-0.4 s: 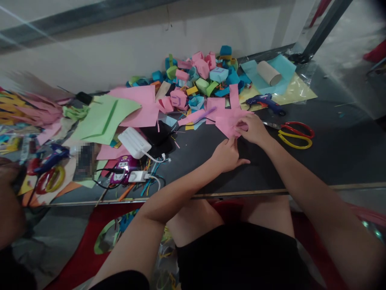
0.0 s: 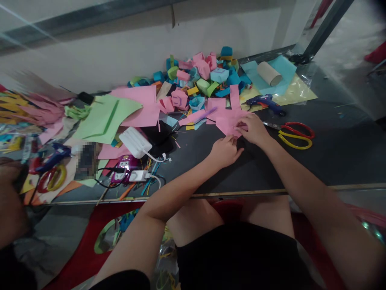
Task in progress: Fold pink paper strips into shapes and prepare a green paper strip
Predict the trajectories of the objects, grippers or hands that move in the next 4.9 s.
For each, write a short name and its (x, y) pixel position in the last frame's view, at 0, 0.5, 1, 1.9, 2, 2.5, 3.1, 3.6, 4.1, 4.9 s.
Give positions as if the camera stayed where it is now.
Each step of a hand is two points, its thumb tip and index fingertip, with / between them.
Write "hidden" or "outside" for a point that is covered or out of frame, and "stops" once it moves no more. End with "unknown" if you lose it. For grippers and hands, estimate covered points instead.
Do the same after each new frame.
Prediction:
folded pink paper: (229, 122) (232, 127) (234, 125) (231, 130) (230, 130) (231, 130) (229, 128) stops
left hand: (244, 148)/(236, 142) (228, 140)/(218, 146) (223, 132)/(227, 131) (223, 134)/(226, 131) (222, 134)/(225, 131) (220, 137)/(225, 131) (223, 139)/(227, 130) (224, 140)/(227, 130) (224, 139)/(227, 131) (223, 140)/(231, 146)
right hand: (235, 127)/(234, 127) (245, 118)/(245, 113) (246, 123)/(242, 124) (244, 132)/(238, 133) (241, 133)/(238, 135) (236, 140)/(235, 143) (228, 130)/(228, 131) stops

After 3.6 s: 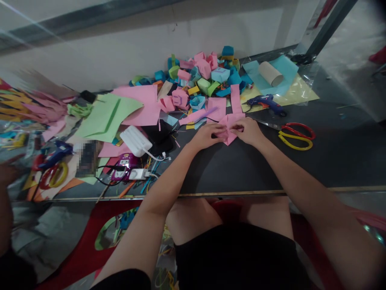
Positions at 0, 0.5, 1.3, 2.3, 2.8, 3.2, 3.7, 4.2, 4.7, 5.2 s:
left hand: (224, 140)/(227, 130) (224, 139)/(228, 131) (223, 140)/(231, 146) (226, 138)/(228, 140) (239, 153)/(228, 139) (244, 160)/(231, 140) (243, 158)/(229, 143) (229, 140)/(224, 140) (219, 134)/(228, 133) (216, 132)/(225, 133)
right hand: (230, 129)/(228, 130) (230, 129)/(227, 130) (231, 129)/(227, 130) (230, 130)/(228, 129) (231, 130)/(228, 129) (224, 136)/(225, 121) (242, 125)/(247, 100) (240, 126)/(228, 124) (236, 130)/(229, 127) (231, 140)/(226, 122)

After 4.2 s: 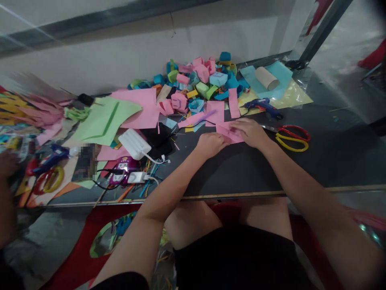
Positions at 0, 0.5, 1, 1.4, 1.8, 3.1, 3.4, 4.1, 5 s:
left hand: (228, 142)/(223, 142) (218, 137)/(227, 135) (215, 135)/(224, 135) (211, 133)/(222, 133) (221, 142)/(226, 134) (221, 138)/(226, 140) (220, 138)/(227, 139) (227, 143)/(224, 144) (224, 140)/(224, 143)
right hand: (238, 129)/(226, 127) (234, 133)/(227, 129) (230, 143)/(225, 125) (234, 146)/(223, 133) (236, 142)/(227, 143) (230, 135)/(229, 137) (230, 135)/(230, 136) (229, 133)/(229, 134) (232, 132)/(228, 132)

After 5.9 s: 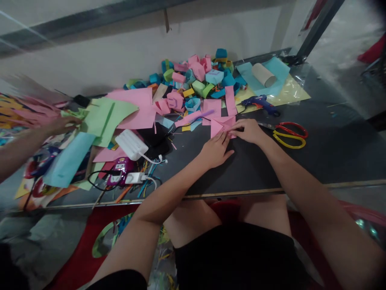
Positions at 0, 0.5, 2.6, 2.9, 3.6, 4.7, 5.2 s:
left hand: (232, 150)/(230, 134) (239, 157)/(235, 137) (224, 138)/(224, 134) (221, 135)/(220, 131) (220, 136)/(222, 131) (225, 146)/(227, 132) (224, 152)/(228, 140)

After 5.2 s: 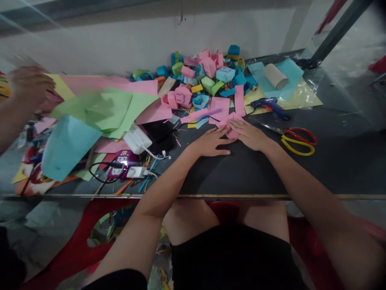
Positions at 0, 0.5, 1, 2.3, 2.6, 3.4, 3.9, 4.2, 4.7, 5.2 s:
folded pink paper: (230, 126) (231, 126) (230, 126) (230, 126) (230, 126) (231, 142) (231, 134) (234, 132) stops
left hand: (229, 153)/(234, 141) (228, 142)/(232, 138) (231, 147)/(231, 142) (229, 141)/(228, 140) (230, 142)/(227, 141) (226, 137)/(223, 132) (226, 128)/(222, 128) (231, 128)/(228, 132) (230, 133)/(237, 132) (225, 134)/(237, 131)

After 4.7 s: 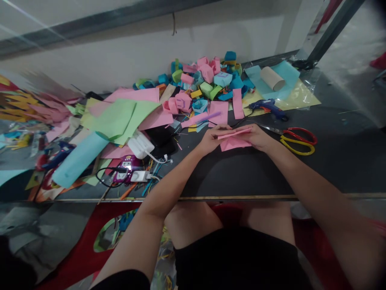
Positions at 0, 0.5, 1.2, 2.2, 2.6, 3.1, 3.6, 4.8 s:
folded pink paper: (234, 139) (234, 137) (231, 134) (230, 132) (230, 134) (231, 134) (232, 142) (232, 143)
right hand: (231, 138)/(231, 133) (237, 125)/(229, 131) (231, 130)/(233, 130) (231, 139)/(232, 133) (233, 139)/(232, 137) (229, 132)/(232, 134) stops

